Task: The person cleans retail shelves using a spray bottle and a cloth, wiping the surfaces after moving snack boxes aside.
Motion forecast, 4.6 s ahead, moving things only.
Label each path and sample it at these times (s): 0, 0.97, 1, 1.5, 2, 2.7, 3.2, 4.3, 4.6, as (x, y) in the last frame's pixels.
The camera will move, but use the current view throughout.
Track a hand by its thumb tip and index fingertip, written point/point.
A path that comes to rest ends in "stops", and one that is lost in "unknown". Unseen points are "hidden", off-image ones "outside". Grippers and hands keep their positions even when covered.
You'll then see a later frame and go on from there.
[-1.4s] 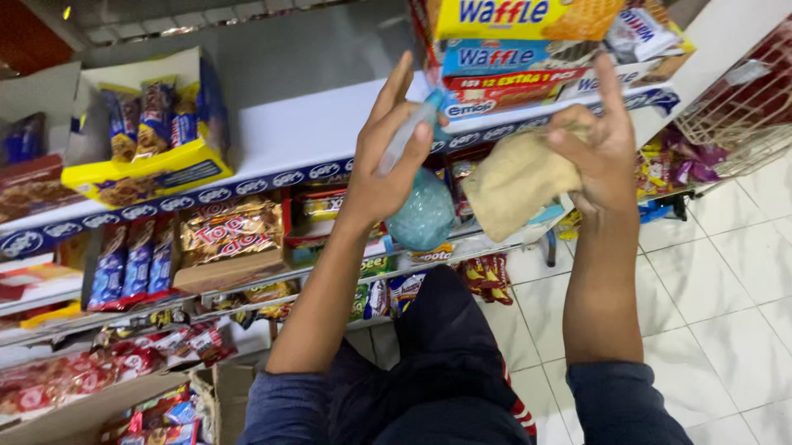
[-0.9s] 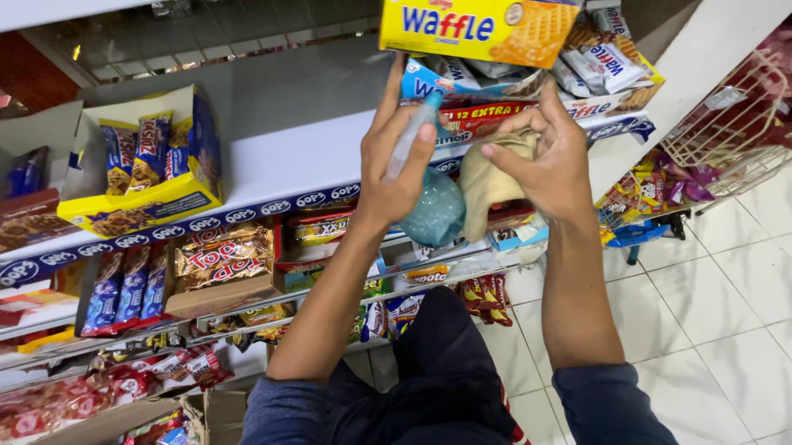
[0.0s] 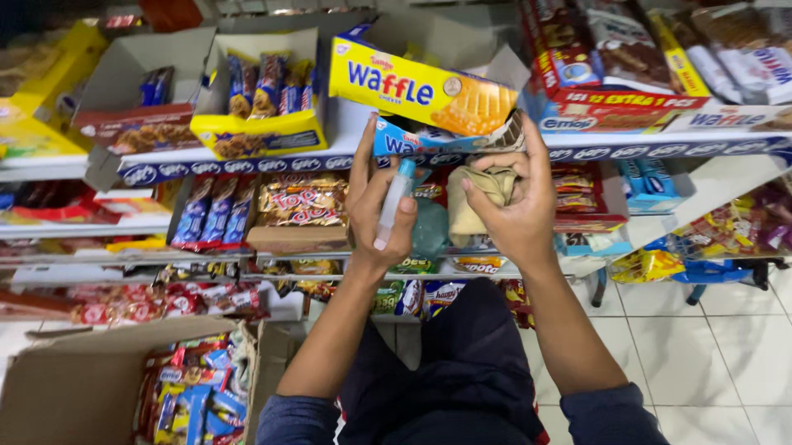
blue spray bottle: (418, 220) (350, 242) (344, 238) (345, 193) (405, 200) (417, 229) (353, 208) (475, 215) (483, 217)
beige cleaning cloth: (479, 198) (414, 221) (414, 220) (418, 219) (460, 225) (477, 230) (416, 213) (520, 217) (528, 215)
yellow Waffle display box: (427, 77) (353, 77) (353, 77) (370, 62) (411, 58) (440, 83) (356, 68) (483, 79) (489, 83)
blue Waffle display box: (445, 130) (355, 100) stops
left hand: (410, 196)/(410, 163) (337, 201)/(340, 186) (330, 201)/(335, 184) (319, 130)/(336, 122) (399, 176)/(399, 137) (419, 201)/(422, 166) (331, 176)/(347, 149) (478, 180)/(476, 155) (487, 176)/(483, 160)
right hand: (464, 186)/(523, 118) (406, 203)/(452, 120) (410, 203)/(455, 118) (401, 195)/(425, 108) (444, 194)/(486, 92) (467, 209)/(491, 137) (393, 191)/(410, 116) (508, 188)/(535, 124) (514, 183)/(545, 125)

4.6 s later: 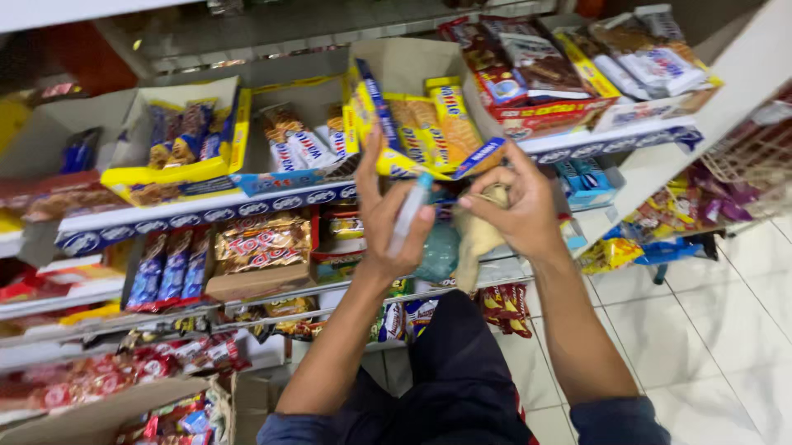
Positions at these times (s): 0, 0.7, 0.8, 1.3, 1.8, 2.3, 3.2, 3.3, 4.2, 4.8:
blue spray bottle: (432, 240) (416, 242) (412, 241) (401, 244) (396, 251) (357, 354) outside outside outside outside
beige cleaning cloth: (479, 231) (470, 234) (462, 239) (455, 220) (446, 225) (420, 305) (299, 442) (277, 435) outside outside
yellow Waffle display box: (421, 115) (433, 111) (430, 110) (426, 109) (423, 110) (416, 144) hidden hidden hidden hidden
left hand: (428, 202)/(425, 186) (435, 202)/(425, 179) (432, 198)/(413, 175) (419, 199)/(392, 182) (418, 204)/(389, 182) (323, 350)/(345, 317) outside outside outside outside
right hand: (461, 203)/(480, 146) (469, 206)/(492, 151) (466, 209)/(493, 151) (459, 184)/(481, 143) (446, 189)/(495, 126) (433, 286)/(465, 237) (313, 403)/(309, 390) (306, 409)/(307, 400) outside outside

